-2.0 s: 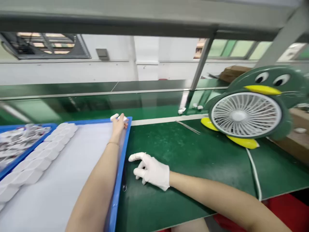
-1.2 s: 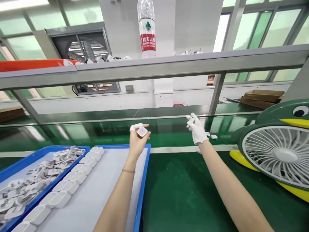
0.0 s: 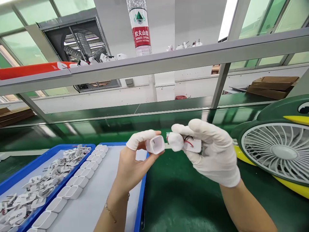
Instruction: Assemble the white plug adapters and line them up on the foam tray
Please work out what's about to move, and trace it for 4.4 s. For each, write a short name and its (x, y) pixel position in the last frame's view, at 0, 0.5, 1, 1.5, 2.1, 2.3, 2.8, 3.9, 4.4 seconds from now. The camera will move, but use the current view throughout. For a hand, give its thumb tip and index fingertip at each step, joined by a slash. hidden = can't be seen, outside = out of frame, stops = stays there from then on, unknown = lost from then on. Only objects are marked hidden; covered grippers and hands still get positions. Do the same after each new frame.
white adapter housing: (155, 144) (152, 144) (151, 144) (152, 145) (154, 145) (159, 146) (167, 154) (162, 147) (163, 150)
circuit board with wired plug cap: (182, 142) (169, 145) (169, 144) (170, 145) (169, 145) (174, 146) (161, 140) (171, 143) (171, 144)
left hand: (161, 152)/(155, 136) (154, 148)/(156, 133) (154, 148)/(153, 134) (153, 148)/(154, 135) (157, 149)/(157, 136) (162, 151)/(166, 141) (169, 155)/(161, 149) (167, 151)/(166, 138) (167, 154)/(171, 143)
right hand: (184, 147)/(187, 125) (175, 146)/(168, 127) (176, 145)/(167, 127) (175, 147)/(164, 133) (174, 146)/(162, 133) (175, 148)/(172, 125) (163, 158)/(163, 141) (176, 153)/(169, 129) (173, 152)/(168, 131)

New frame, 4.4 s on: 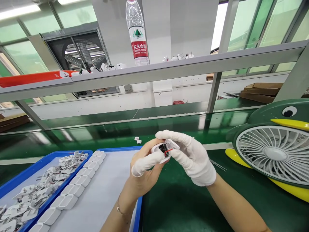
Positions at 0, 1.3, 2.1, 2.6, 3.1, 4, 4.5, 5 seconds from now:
white adapter housing: (161, 153) (162, 159) (160, 161) (159, 161) (161, 160) (160, 161) (159, 162) (160, 158)
circuit board with wired plug cap: (168, 148) (168, 153) (165, 154) (165, 154) (166, 153) (165, 153) (164, 155) (165, 152)
left hand: (164, 158)/(168, 146) (169, 164)/(164, 152) (170, 166)/(158, 154) (171, 166)/(158, 155) (171, 166)/(160, 156) (168, 165)/(159, 152) (166, 164)/(155, 156) (167, 164)/(160, 157)
right hand: (170, 154)/(164, 134) (169, 160)/(160, 139) (165, 163)/(162, 135) (166, 164)/(163, 136) (168, 160)/(163, 135) (166, 161)/(161, 138) (167, 162)/(160, 140) (167, 159)/(161, 138)

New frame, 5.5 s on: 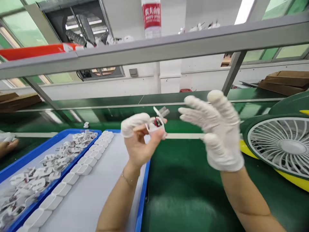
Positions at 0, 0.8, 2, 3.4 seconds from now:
white adapter housing: (156, 129) (130, 139) (160, 178) (163, 180)
circuit board with wired plug cap: (159, 118) (133, 121) (170, 176) (172, 179)
black tweezers: hidden (164, 183) (180, 167) (181, 169)
left hand: (163, 133)/(155, 126) (144, 145)/(111, 108) (168, 185)/(164, 167) (170, 187)/(164, 166)
right hand: (204, 139)/(208, 101) (170, 196)/(174, 191) (180, 167)/(172, 153) (180, 169)/(170, 151)

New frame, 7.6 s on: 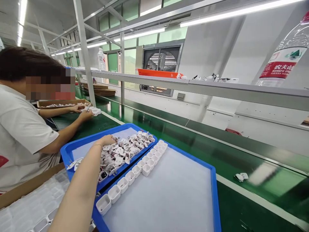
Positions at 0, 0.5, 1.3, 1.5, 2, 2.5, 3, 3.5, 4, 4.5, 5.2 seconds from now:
white adapter housing: hidden hidden (167, 174) (243, 217) outside outside outside outside outside outside outside
circuit board with wired plug cap: (241, 177) (241, 177) outside outside hidden outside outside outside outside outside outside
left hand: (119, 136)/(116, 137) (136, 127)/(130, 128) (175, 179)/(171, 179) outside/(242, 208) outside outside outside outside outside outside outside

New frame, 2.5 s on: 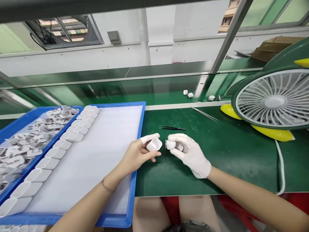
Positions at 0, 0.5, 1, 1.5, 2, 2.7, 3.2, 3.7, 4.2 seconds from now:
white adapter housing: (154, 145) (158, 153) (159, 153) (159, 152) (157, 149) (157, 150) (158, 149) (159, 150) (163, 155)
circuit board with wired plug cap: (173, 145) (172, 147) (173, 146) (174, 147) (178, 139) (177, 146) (176, 142) (176, 143) (176, 148)
left hand: (161, 154)/(158, 138) (164, 159)/(161, 144) (164, 156)/(162, 145) (163, 156)/(164, 146) (162, 154)/(158, 144) (162, 153)/(159, 144) (161, 152)/(160, 143) (163, 154)/(163, 143) (165, 159)/(167, 147)
right hand: (172, 149)/(169, 141) (171, 153)/(168, 141) (171, 152)/(167, 141) (171, 152)/(163, 144) (173, 149)/(166, 136) (170, 161)/(162, 145) (171, 153)/(167, 130) (171, 152)/(170, 131) (173, 154)/(167, 134)

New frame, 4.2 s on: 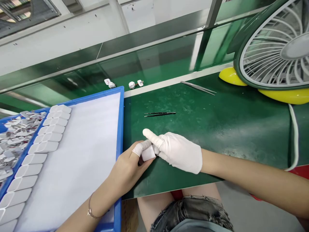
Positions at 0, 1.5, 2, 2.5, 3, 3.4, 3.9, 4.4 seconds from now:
white adapter housing: (148, 153) (149, 156) (151, 158) (146, 153) (141, 149) (118, 138) (147, 149) (150, 146)
circuit board with wired plug cap: (156, 149) (143, 142) (146, 144) (142, 146) (138, 148) (109, 131) (141, 137) (145, 135)
left hand: (151, 157)/(151, 143) (154, 156)/(143, 156) (157, 160)/(146, 156) (152, 158)/(137, 149) (144, 152)/(133, 135) (110, 132)/(115, 129) (150, 145)/(148, 140) (153, 142)/(154, 140)
right hand: (160, 148)/(146, 130) (151, 160)/(149, 148) (153, 161)/(149, 151) (157, 162)/(153, 141) (155, 154)/(147, 133) (156, 150)/(147, 136) (149, 156)/(146, 137) (151, 153)/(149, 142)

